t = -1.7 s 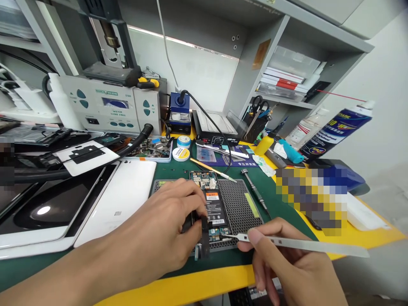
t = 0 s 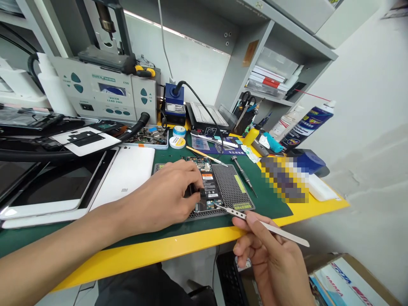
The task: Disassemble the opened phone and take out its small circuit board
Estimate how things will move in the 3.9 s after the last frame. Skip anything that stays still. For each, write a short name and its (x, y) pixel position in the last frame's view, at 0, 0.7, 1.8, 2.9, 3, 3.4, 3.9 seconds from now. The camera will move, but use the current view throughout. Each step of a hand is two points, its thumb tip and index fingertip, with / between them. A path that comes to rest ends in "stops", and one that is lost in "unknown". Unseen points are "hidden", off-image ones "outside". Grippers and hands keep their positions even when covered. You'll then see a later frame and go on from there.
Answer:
metal tweezers: (263, 224) (261, 227) (264, 225) (262, 233) (261, 234) (261, 234) (265, 230)

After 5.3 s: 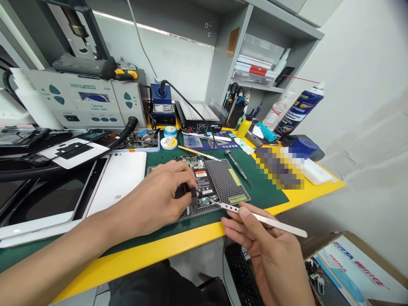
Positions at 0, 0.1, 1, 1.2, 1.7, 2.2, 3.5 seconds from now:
metal tweezers: (261, 218) (261, 219) (274, 231) (272, 235) (271, 242) (265, 242) (253, 234)
right hand: (240, 207)/(239, 205) (241, 207)/(239, 204) (237, 217)/(234, 209) (238, 223)/(233, 214) (239, 228)/(234, 219) (243, 229)/(234, 224) (248, 235)/(239, 225)

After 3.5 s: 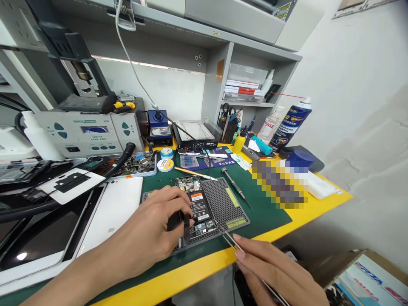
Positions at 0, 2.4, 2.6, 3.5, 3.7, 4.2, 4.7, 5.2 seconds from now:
metal tweezers: (252, 266) (226, 163) (226, 161) (228, 157) (228, 157) (232, 158) (225, 173) (222, 174)
left hand: (185, 220)/(189, 226) (196, 213)/(209, 212) (205, 221)/(202, 222) (199, 217)/(201, 223) (198, 216)/(202, 221) (198, 215)/(206, 213) (188, 219)/(204, 217) (190, 221)/(204, 219)
right hand: (249, 266)/(236, 256) (217, 177)/(226, 187) (215, 175)/(226, 186) (215, 170)/(226, 181) (215, 169)/(225, 182) (216, 177)/(223, 184) (214, 193)/(221, 192) (210, 192)/(219, 193)

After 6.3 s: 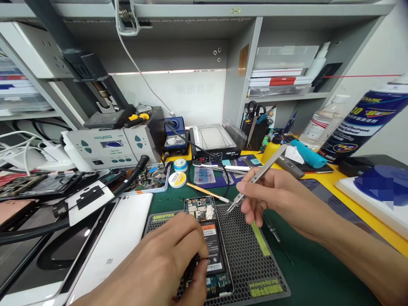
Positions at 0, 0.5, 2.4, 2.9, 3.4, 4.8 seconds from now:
metal tweezers: (256, 178) (258, 176) (264, 200) (271, 210) (291, 240) (298, 235)
left hand: (196, 250)/(207, 264) (193, 236)/(200, 247) unknown
right hand: (231, 190)/(243, 197) (232, 188)/(241, 194) (233, 217)/(240, 230) (238, 226)/(242, 236) (248, 237)/(245, 252) (250, 242)/(250, 263)

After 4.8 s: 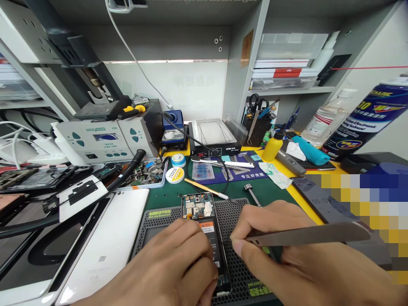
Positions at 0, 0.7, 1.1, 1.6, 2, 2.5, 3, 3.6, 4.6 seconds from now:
metal tweezers: (303, 235) (305, 241) (308, 248) (306, 254) (307, 253) (307, 253) (309, 256) (307, 248) (305, 239)
left hand: (208, 270)/(211, 288) (204, 272)/(219, 289) (205, 272)/(220, 288) (204, 273)/(218, 282) (206, 274)/(210, 290) (208, 271)/(207, 289) (213, 268)/(214, 283) (220, 266)/(219, 283) (223, 272)/(236, 269)
right hand: (250, 241)/(250, 263) (256, 246)/(259, 267) (256, 255)/(252, 276) (241, 245)/(237, 260) (260, 267)/(252, 289) (261, 264)/(253, 285) (244, 260)/(241, 272) (262, 259)/(263, 283) (262, 256)/(258, 279)

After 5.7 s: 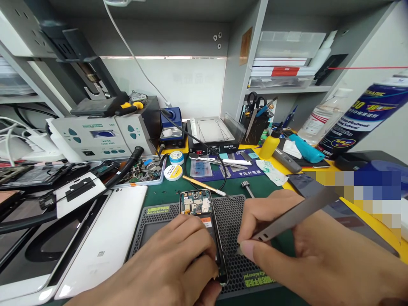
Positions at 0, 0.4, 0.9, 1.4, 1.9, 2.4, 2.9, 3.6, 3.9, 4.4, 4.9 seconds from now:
metal tweezers: (292, 217) (284, 215) (281, 220) (285, 221) (285, 221) (285, 220) (286, 222) (311, 204) (313, 198) (311, 194) (307, 196)
left hand: (214, 271)/(218, 285) (203, 261)/(206, 280) (206, 264)/(208, 286) (206, 267)/(210, 284) (209, 271)/(212, 284) (207, 271)/(210, 285) (206, 267)/(215, 283) (224, 266)/(235, 269) (224, 266)/(241, 265) (214, 268)/(239, 268) (225, 265)/(234, 254)
right hand: (255, 241)/(256, 256) (249, 243)/(251, 254) (248, 245)/(248, 256) (248, 249)/(250, 261) (249, 250)/(254, 265) (248, 247)/(252, 259) (250, 249)/(253, 262) (261, 234)/(261, 248) (261, 225)/(262, 240) (260, 215)/(262, 232) (259, 218)/(262, 229)

